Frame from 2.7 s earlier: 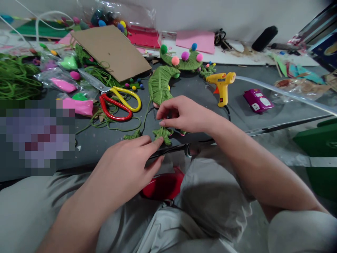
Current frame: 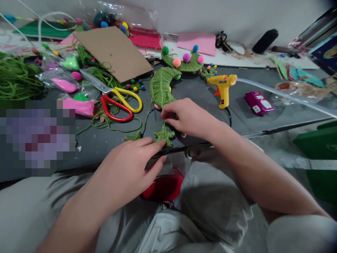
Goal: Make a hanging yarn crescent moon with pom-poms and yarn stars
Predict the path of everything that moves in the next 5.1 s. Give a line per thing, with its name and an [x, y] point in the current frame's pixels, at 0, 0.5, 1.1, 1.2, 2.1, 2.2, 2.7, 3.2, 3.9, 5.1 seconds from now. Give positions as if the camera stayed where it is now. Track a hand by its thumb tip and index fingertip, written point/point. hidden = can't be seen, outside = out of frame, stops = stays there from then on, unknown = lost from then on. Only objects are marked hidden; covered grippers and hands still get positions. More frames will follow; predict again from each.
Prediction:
green yarn star: [165, 135] [165, 136] [165, 138] [164, 138] [162, 120] [162, 118] [161, 115] [160, 115] [160, 118] [160, 120]
left hand: [161, 158]/[165, 145] [157, 146]/[156, 135] [157, 143]/[156, 135] [156, 143]/[155, 134] [156, 123]/[151, 115] [156, 122]/[149, 115] [157, 117]/[150, 112] [156, 117]/[148, 113] [157, 117]/[148, 115] [156, 118]/[149, 116]
right hand: [169, 120]/[165, 123] [175, 121]/[173, 123] [173, 141]/[171, 135] [172, 140]/[170, 136] [173, 124]/[168, 120] [173, 123]/[168, 119] [173, 120]/[168, 116] [172, 121]/[167, 119] [171, 123]/[166, 121] [172, 125]/[166, 124]

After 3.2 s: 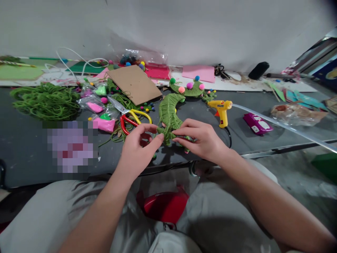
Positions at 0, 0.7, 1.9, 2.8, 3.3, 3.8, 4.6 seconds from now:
green yarn star: [167, 134] [167, 136] [167, 138] [165, 142] stops
left hand: [164, 135]/[158, 131] [165, 135]/[158, 133] [164, 136]/[158, 134] [158, 129]/[171, 126] [165, 130]/[170, 129] [166, 128]/[167, 128] [157, 135]/[171, 130]
right hand: [176, 139]/[172, 137] [176, 141]/[172, 139] [177, 142]/[172, 141] [176, 144]/[172, 142] [177, 146]/[172, 144] [176, 143]/[173, 137] [176, 145]/[173, 139]

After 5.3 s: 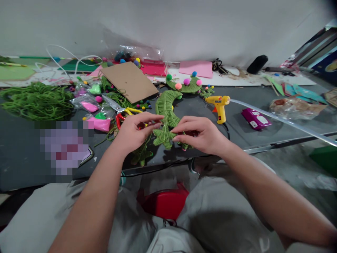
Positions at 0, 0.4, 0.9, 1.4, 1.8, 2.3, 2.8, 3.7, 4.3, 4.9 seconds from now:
green yarn star: [164, 136] [162, 145] [166, 150] stops
left hand: [159, 125]/[163, 120] [141, 136]/[145, 133] [138, 141]/[143, 139] [141, 143]/[147, 142] [141, 138]/[141, 143] [167, 114]/[157, 127] [118, 126]/[119, 127] [109, 123]/[108, 127] [121, 116]/[125, 107] [117, 127]/[132, 99]
right hand: [175, 140]/[171, 135] [172, 147]/[169, 143] [173, 152]/[170, 148] [180, 141]/[177, 142] [196, 101]/[200, 113] [165, 117]/[163, 119] [175, 98]/[182, 115] [172, 108]/[169, 107] [124, 120]/[125, 120] [137, 112]/[137, 116]

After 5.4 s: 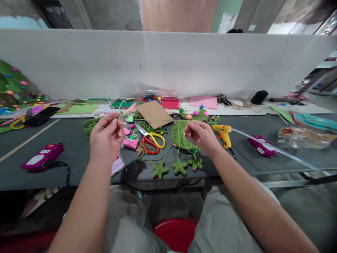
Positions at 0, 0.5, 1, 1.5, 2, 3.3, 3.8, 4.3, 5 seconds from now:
red and yellow scissors: [150, 138] [150, 138] [150, 138] [150, 138] [150, 138] [150, 138] [150, 138] [147, 139] [160, 130]
left hand: [120, 122]/[119, 116] [129, 124]/[131, 126] [162, 141]/[162, 139] [169, 139]/[170, 138] [174, 142]/[175, 146] [175, 144]/[175, 143] [175, 145]/[174, 146] [131, 124]/[128, 122] [126, 119]/[123, 116]
right hand: [188, 123]/[186, 132] [180, 128]/[177, 138] [161, 135]/[163, 142] [168, 133]/[163, 133] [170, 127]/[164, 126] [169, 126]/[163, 125] [168, 127]/[162, 126] [150, 145]/[152, 140] [164, 134]/[168, 129]

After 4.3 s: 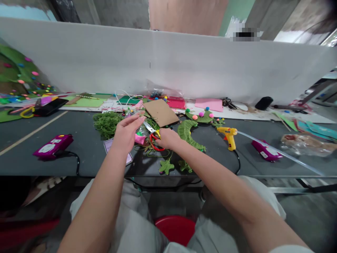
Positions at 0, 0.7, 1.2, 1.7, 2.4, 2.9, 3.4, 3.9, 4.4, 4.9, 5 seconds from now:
red and yellow scissors: [155, 136] [168, 128] [170, 131] [165, 133] [158, 139] [161, 137] stops
short green yarn strand: hidden hidden [145, 122] [145, 124] [148, 127] [167, 147] [173, 151] [179, 144] [178, 146] [181, 145] [181, 145]
left hand: [145, 120]/[141, 118] [139, 114]/[135, 111] [146, 117]/[142, 115] [146, 120]/[144, 118] [150, 124]/[149, 123] [167, 148]/[165, 150] [168, 151]/[170, 150] [176, 151]/[178, 141] [174, 145]/[174, 144] [180, 147]/[180, 145] [181, 149]/[180, 146]
right hand: [158, 142]/[159, 137] [172, 132]/[175, 128] [172, 136]/[180, 134] [167, 137]/[176, 136] [160, 143]/[165, 140] [172, 150]/[163, 135] [175, 151]/[173, 147] [182, 145]/[180, 142] [183, 142]/[180, 140] [184, 147]/[186, 146] [183, 149]/[187, 147]

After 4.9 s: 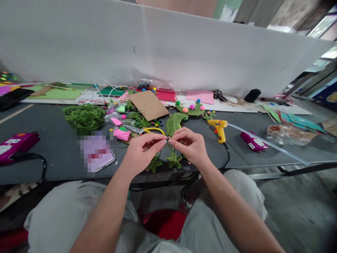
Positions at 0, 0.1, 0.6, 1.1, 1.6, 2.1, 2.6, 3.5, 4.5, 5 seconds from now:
short green yarn strand: [167, 140] [168, 141] [166, 149] [167, 151] [170, 149] [168, 148] [169, 145] [169, 145] [166, 142] [165, 142]
left hand: [166, 143]/[166, 140] [167, 145]/[167, 141] [166, 150]/[165, 152] [168, 152]/[164, 153] [169, 152]/[170, 149] [169, 148]/[168, 148] [168, 148]/[168, 145] [168, 145]/[166, 146] [164, 143]/[159, 145] [164, 140]/[163, 138]
right hand: [170, 143]/[173, 142] [169, 145]/[174, 143] [168, 149]/[169, 138] [168, 151]/[170, 138] [169, 149]/[171, 139] [169, 148]/[171, 139] [169, 150]/[171, 140] [170, 146]/[172, 139] [171, 139]/[171, 138] [169, 142]/[165, 143]

